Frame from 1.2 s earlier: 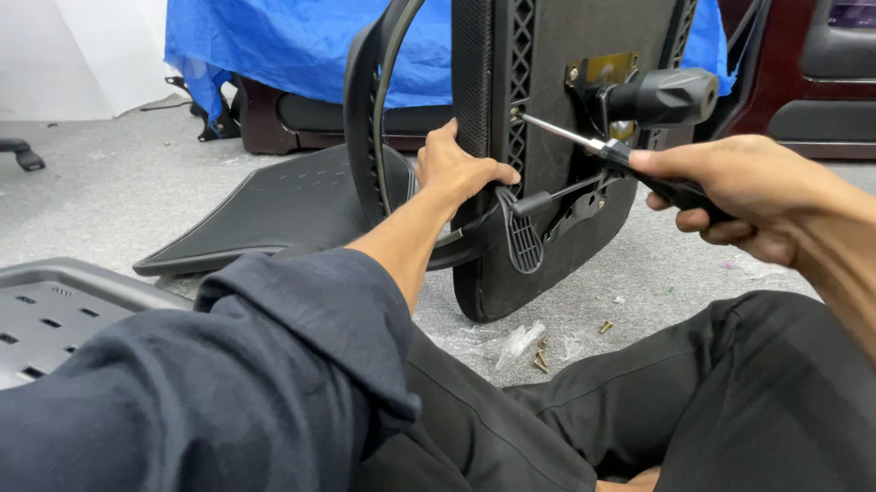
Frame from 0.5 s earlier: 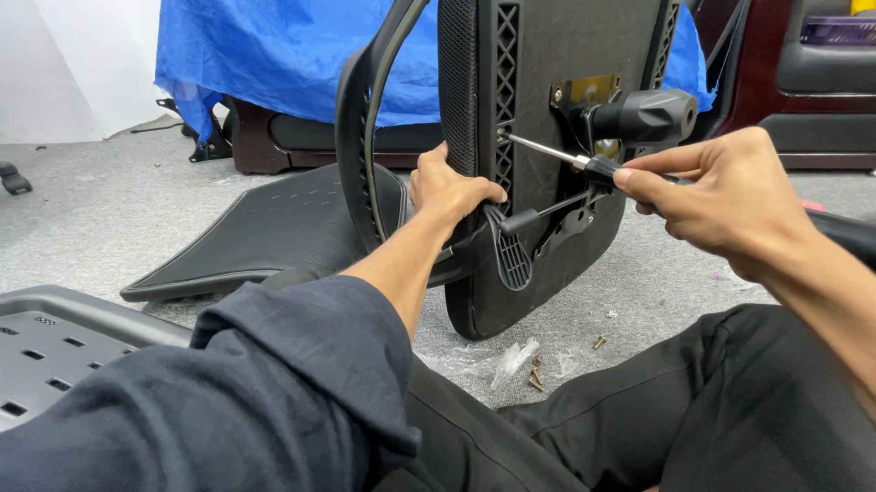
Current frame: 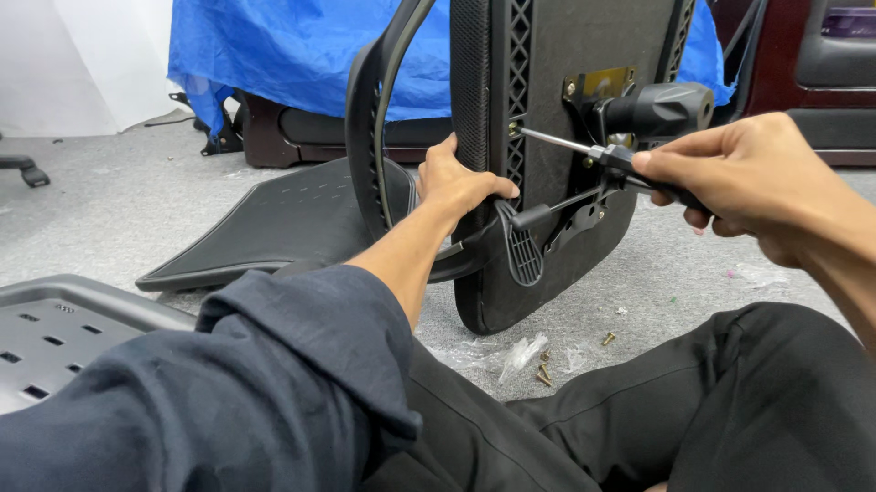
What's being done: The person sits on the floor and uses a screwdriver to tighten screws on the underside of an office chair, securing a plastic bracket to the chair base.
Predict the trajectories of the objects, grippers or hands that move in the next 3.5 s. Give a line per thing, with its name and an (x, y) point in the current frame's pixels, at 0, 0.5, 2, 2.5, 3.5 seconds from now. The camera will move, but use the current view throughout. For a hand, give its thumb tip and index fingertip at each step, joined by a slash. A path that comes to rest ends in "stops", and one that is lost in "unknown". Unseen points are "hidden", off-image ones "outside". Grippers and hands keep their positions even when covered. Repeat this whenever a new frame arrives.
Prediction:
black-handled screwdriver: (623, 164) (624, 151) (644, 223) (630, 283) (561, 367)
left hand: (510, 196)/(482, 155) (512, 194)/(473, 147) (495, 196)/(437, 149) (547, 200)/(553, 196) (553, 282)/(554, 279)
right hand: (642, 165)/(645, 171) (651, 174)/(667, 150) (674, 225)/(646, 239) (666, 290)/(645, 316) (630, 325)/(620, 327)

